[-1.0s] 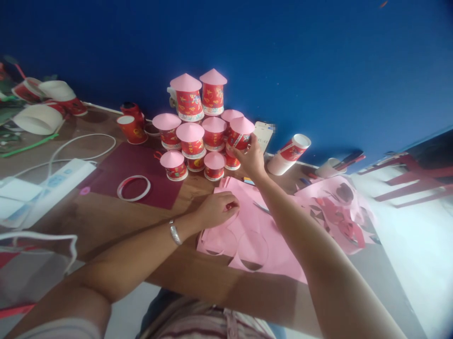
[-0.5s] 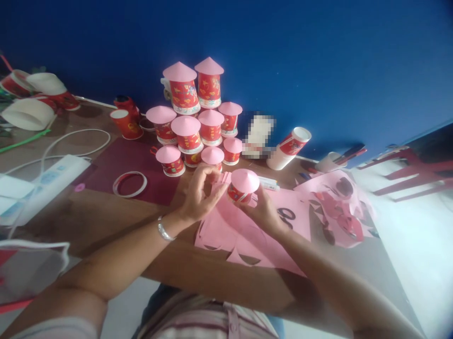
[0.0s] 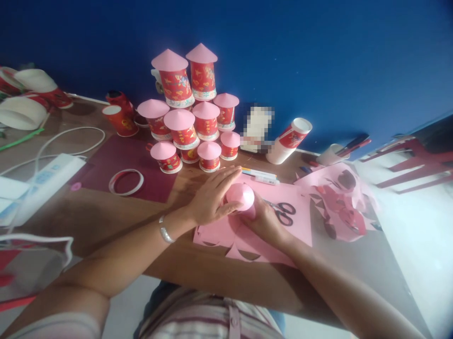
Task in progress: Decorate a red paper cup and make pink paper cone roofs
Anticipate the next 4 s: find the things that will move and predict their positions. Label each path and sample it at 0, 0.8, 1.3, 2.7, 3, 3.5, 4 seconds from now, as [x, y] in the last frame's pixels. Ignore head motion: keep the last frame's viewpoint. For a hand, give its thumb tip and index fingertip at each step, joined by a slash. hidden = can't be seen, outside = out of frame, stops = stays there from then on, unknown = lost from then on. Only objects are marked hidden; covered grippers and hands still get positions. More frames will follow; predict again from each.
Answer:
small red paper cup with pink cone roof: [241, 199] [231, 199] [233, 196] [238, 197] stops
left hand: [242, 207]/[245, 171] [234, 185]/[222, 197] [234, 189]/[221, 195] [244, 215]/[245, 172] [241, 211]/[241, 168] [244, 209]/[244, 177] [245, 210]/[245, 179]
right hand: [238, 212]/[240, 191] [227, 200]/[228, 172] [226, 200]/[228, 173] [234, 211]/[245, 177] [241, 208]/[251, 173] [244, 204]/[242, 180] [243, 204]/[241, 180]

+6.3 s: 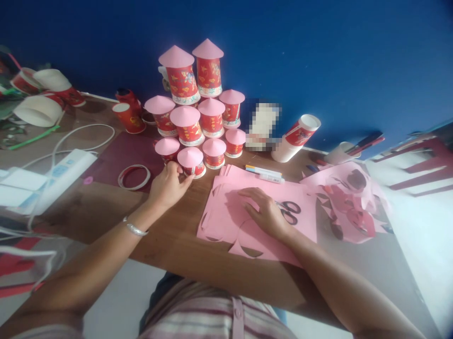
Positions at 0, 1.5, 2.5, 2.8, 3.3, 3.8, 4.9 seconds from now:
black-handled scissors: [287, 210] [277, 202] [284, 203] [283, 202] [284, 203] [277, 190] [288, 195]
pink paper sheet with circular cutouts: [241, 218] [241, 218] [241, 218] [241, 218] [252, 216] [247, 212] [247, 213]
left hand: [192, 176]/[180, 173] [237, 194]/[242, 186] [226, 185]/[231, 187] [230, 188]/[233, 190] [241, 210]/[237, 201] [237, 208]/[238, 206] [233, 210]/[235, 213]
right hand: [244, 202]/[236, 194] [284, 204]/[282, 200] [300, 209]/[289, 208] [294, 206]/[286, 207] [297, 208]/[289, 209] [285, 194]/[278, 195] [259, 215]/[257, 210]

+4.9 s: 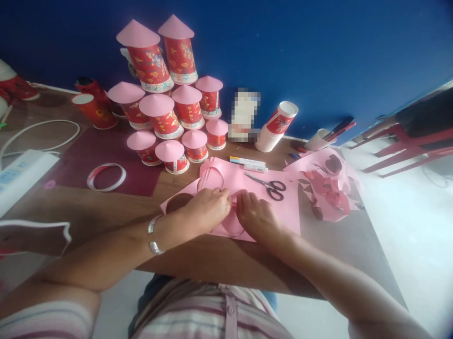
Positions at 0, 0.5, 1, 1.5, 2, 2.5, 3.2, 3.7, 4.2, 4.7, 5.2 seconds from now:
red and white paper ring: [106, 177] [106, 177] [106, 177] [106, 177] [106, 177] [106, 177] [106, 177] [106, 177] [106, 177] [114, 181] [236, 183]
black-handled scissors: [269, 186] [269, 186] [269, 186] [260, 173] [258, 170] [261, 172] [266, 178] [255, 172] [262, 175] stops
left hand: [218, 204]/[220, 207] [217, 204]/[217, 206] [219, 197]/[217, 200] [223, 191]/[221, 195] [233, 186]/[227, 189] [233, 184]/[228, 187] [233, 183]/[228, 187] [221, 184]/[218, 187] [217, 187]/[215, 189] [117, 189]/[113, 197] [220, 191]/[225, 195]
right hand: [244, 205]/[242, 201] [242, 197]/[240, 201] [241, 194]/[239, 194] [260, 172]/[257, 170] [262, 168]/[258, 166] [265, 168]/[262, 165] [272, 147]/[278, 134] [251, 167]/[248, 167] [265, 169]/[264, 171] [263, 172]/[261, 174] [262, 173]/[260, 174]

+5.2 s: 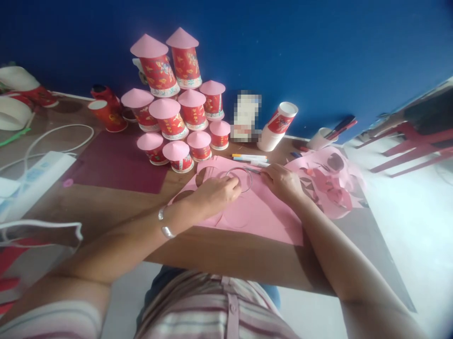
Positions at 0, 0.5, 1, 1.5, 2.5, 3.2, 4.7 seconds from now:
left hand: [223, 188]/[228, 192] [227, 178]/[235, 168] [230, 196]/[241, 168] [229, 196]/[240, 169] [225, 173]/[231, 174] [239, 192]/[242, 194] [237, 190]/[233, 195]
right hand: [265, 171]/[262, 172] [265, 171]/[260, 169] [248, 189]/[243, 187] [248, 189]/[244, 190] [254, 187]/[246, 180] [255, 183]/[249, 178] [265, 168]/[263, 169]

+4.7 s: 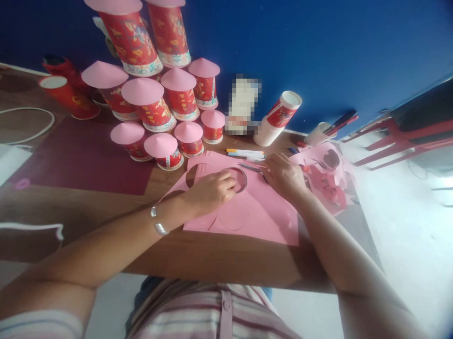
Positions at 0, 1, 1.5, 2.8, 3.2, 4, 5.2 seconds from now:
white marker pen with blue end: [253, 157] [253, 157] [246, 157] [255, 179] [266, 176] [291, 158] [257, 160]
light blue pen cap: hidden hidden [236, 156] [231, 170] [231, 173] [228, 166] [253, 175]
left hand: [232, 191]/[228, 195] [230, 174]/[217, 185] [229, 173]/[216, 183] [233, 175]/[233, 165] [234, 179]/[235, 172] [234, 174]/[229, 170] [244, 212]/[244, 191]
right hand: [263, 165]/[259, 166] [255, 158]/[252, 157] [248, 154]/[245, 153] [249, 175]/[241, 171] [259, 171]/[258, 168] [304, 142]/[291, 154] [266, 152]/[267, 159]

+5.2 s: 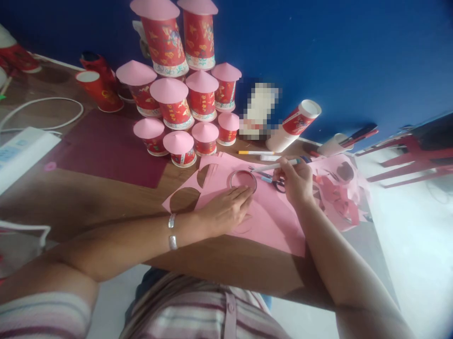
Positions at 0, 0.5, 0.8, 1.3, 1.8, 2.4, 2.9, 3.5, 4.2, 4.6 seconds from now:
white marker pen with blue end: [277, 165] [246, 162] [243, 160] [251, 159] [244, 162] [230, 163] [226, 165] [236, 159] [255, 157] [234, 156]
right hand: [281, 158]/[280, 164] [242, 152]/[247, 156] [239, 150]/[245, 154] [253, 148]/[254, 154] [241, 150]/[247, 156] [220, 152]/[228, 157] [219, 154]/[228, 158] [227, 148]/[244, 155] [249, 146]/[257, 152] [223, 142]/[241, 153]

